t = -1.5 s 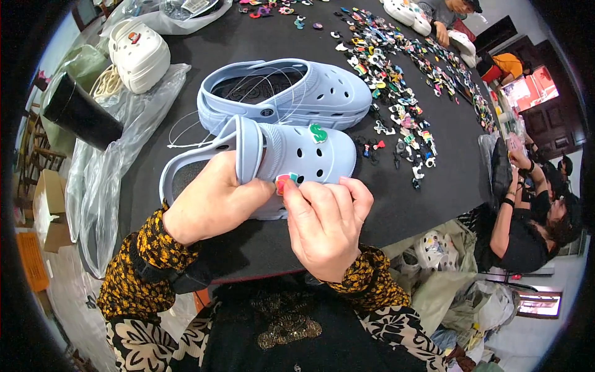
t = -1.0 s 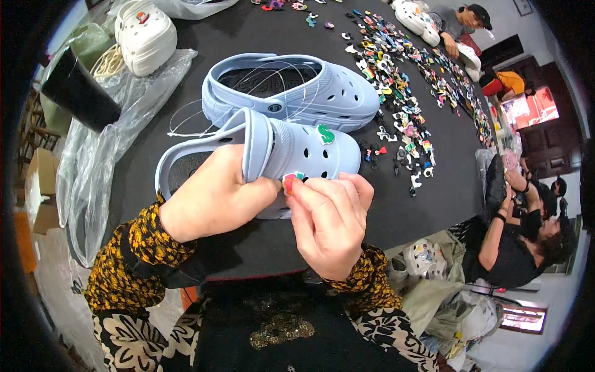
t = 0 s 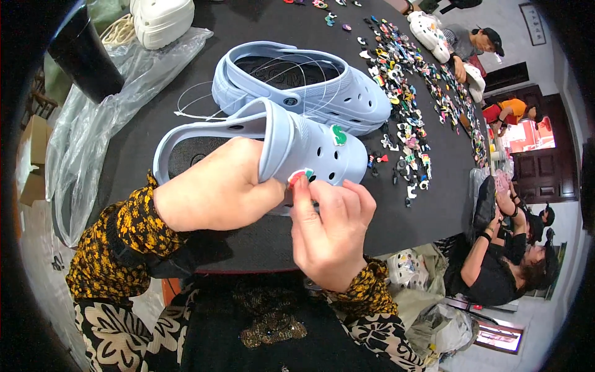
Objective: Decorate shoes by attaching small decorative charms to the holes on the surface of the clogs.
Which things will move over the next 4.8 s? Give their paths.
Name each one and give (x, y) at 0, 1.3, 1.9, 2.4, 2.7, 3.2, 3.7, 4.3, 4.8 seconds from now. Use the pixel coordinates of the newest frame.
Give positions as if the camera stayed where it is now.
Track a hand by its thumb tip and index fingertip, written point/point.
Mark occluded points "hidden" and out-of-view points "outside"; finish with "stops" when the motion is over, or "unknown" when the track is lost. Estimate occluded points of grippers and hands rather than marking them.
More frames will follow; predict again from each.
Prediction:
light blue clog: (272, 155) (286, 164) stops
small red and white charm: hidden hidden hidden hidden hidden hidden (397, 102) (408, 105) (371, 97)
left hand: (285, 189)/(299, 175) (396, 273)/(393, 225) (325, 58)/(314, 55) (336, 78)/(302, 81) (336, 81)/(302, 82) (338, 91)/(309, 101) (341, 98)/(326, 105) (337, 95)/(304, 97) (340, 95)/(308, 97)
right hand: (303, 210)/(306, 185) (529, 171)/(534, 153) (487, 117)/(486, 109) (405, 104)/(402, 99) (392, 104)/(389, 96) (403, 98)/(398, 93) (397, 101)/(397, 97) (406, 106)/(409, 93) (377, 103)/(375, 93)

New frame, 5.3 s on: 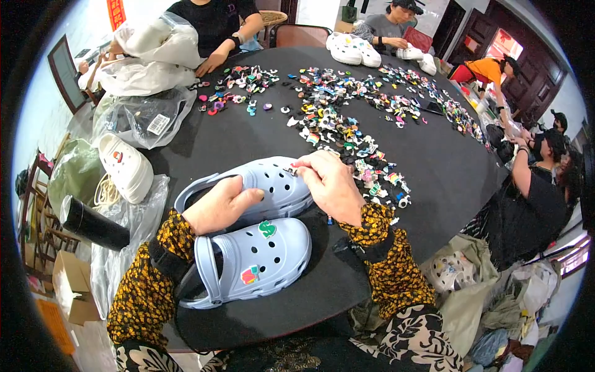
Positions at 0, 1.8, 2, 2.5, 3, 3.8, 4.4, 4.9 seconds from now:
small red and white charm: (294, 169) (275, 171) (279, 169) stops
left hand: (261, 194)/(245, 204) (261, 188)/(253, 199) (265, 188)/(254, 201) (262, 190)/(243, 205) (253, 186)/(233, 201) (253, 183)/(234, 196) (254, 183)/(230, 199) (251, 183)/(227, 199)
right hand: (303, 171)/(301, 168) (289, 182)/(290, 179) (297, 178)/(292, 175) (287, 168)/(289, 164) (283, 170)/(278, 168) (393, 156)/(391, 155) (383, 162)/(382, 157) (360, 163)/(359, 156)

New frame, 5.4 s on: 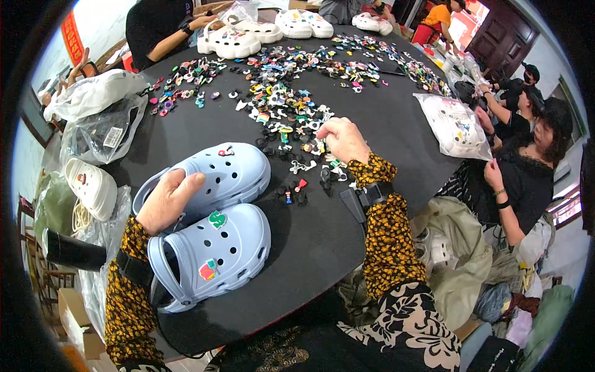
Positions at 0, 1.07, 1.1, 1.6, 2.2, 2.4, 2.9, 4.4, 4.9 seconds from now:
light blue clog: (205, 184) (186, 180) (185, 177) (184, 181) (183, 181) (184, 180) (181, 181) (187, 176) (182, 179)
small red and white charm: (225, 152) (214, 135) (210, 131) (212, 131) (211, 132) (212, 130) (209, 130) (213, 128) (207, 130)
small brown charm: hidden (233, 147) (228, 145) (217, 151) (211, 158) stops
left hand: (200, 176)/(185, 197) (199, 165)/(201, 175) (198, 162)/(201, 172) (204, 158)/(208, 164) (204, 159)/(210, 165) (204, 158)/(211, 165) (204, 156)/(209, 168) (199, 158)/(207, 159) (200, 163)/(206, 169)
right hand: (328, 137)/(320, 136) (246, 141)/(245, 139) (237, 142)/(237, 137) (224, 158)/(215, 144) (219, 166)/(218, 158) (219, 166)/(218, 157) (221, 167)/(216, 153) (224, 164)/(212, 157) (215, 163)/(220, 147)

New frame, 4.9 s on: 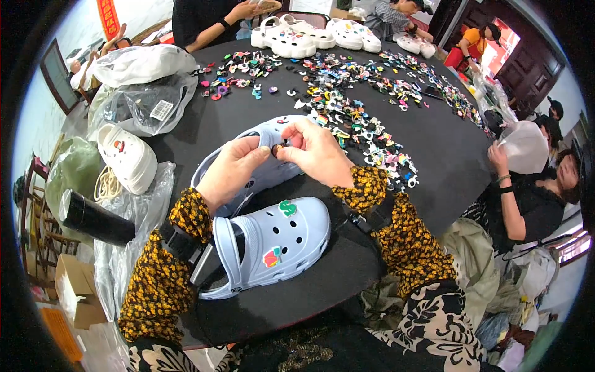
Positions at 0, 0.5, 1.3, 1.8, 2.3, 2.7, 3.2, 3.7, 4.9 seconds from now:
light blue clog: (265, 246) (265, 246) (265, 246) (239, 224) (277, 189) (365, 202) (352, 200) (353, 202) (371, 177)
light blue clog: (255, 163) (256, 162) (291, 155) (291, 155) (291, 155) (324, 176) (301, 202) (291, 208) (329, 221)
red and teal charm: (271, 257) (271, 257) (271, 257) (234, 231) (290, 160) (394, 226) (373, 179) (376, 178) hidden
small red and white charm: (282, 121) (283, 120) (296, 121) (296, 121) (298, 126) (300, 131) (287, 154) (282, 151) (299, 173)
small brown charm: (278, 150) (277, 150) (289, 146) (289, 146) (310, 147) (326, 149) (318, 172) (318, 171) hidden
left hand: (266, 151)/(270, 158) (265, 152)/(270, 155) (211, 248)/(224, 194) (219, 196)/(218, 172) (236, 153)/(232, 144) (315, 199)/(308, 177) (312, 277)/(324, 239) (264, 226)/(262, 205) (249, 211)/(254, 211)
right hand: (280, 154)/(287, 140) (279, 153)/(288, 135) (376, 246)/(381, 238) (369, 266)/(373, 259) (387, 278)/(391, 272) (332, 278)/(342, 253) (348, 268)/(349, 237) (324, 247)/(320, 200) (349, 208)/(355, 202)

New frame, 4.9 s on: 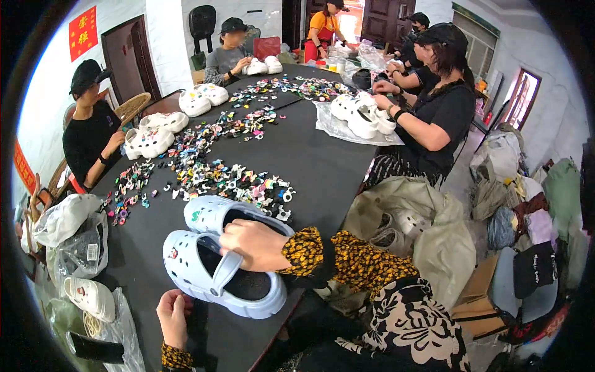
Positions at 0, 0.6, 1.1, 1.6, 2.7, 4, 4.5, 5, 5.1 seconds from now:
light blue clog: (234, 221) (246, 224) (261, 202) (340, 120) (342, 129) stops
light blue clog: (221, 273) (245, 277) (252, 255) (311, 152) (308, 134) stops
small red and white charm: (173, 253) (199, 273) (206, 233) (292, 122) hidden hidden hidden hidden hidden
olive green woven sack: (409, 237) (409, 237) (409, 237) (409, 237) (409, 237) (391, 254) (399, 254) (392, 245) (392, 245)
right hand: (229, 255)/(231, 248) (250, 261)/(250, 229) (265, 232)/(269, 219) (331, 138)/(336, 131) (371, 155)/(373, 149) (410, 267)/(413, 262) (437, 272)/(441, 272) (426, 235)/(432, 235) (436, 243)/(444, 238)

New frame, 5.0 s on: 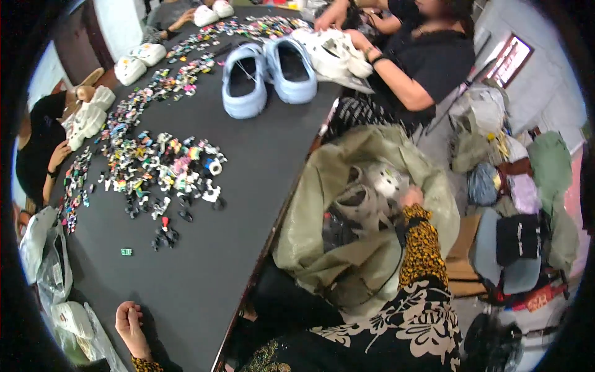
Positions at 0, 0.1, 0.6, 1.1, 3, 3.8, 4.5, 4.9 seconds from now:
bagged pair of white clogs: (386, 186) (398, 188) (383, 186) (386, 190) (128, 320) (143, 349) (154, 285) (147, 225)
left hand: (129, 307)/(131, 304) (135, 302)/(138, 300) (130, 311)/(132, 309) (130, 307)/(133, 305) (112, 371)/(112, 349) outside (143, 347)/(119, 311) (129, 288)/(112, 250)
right hand: (403, 190)/(409, 190) (414, 199)/(423, 195) (396, 202)/(402, 197) (403, 187)/(407, 187) outside/(108, 363) outside/(149, 335) (210, 304)/(186, 252) (189, 237)/(180, 189)

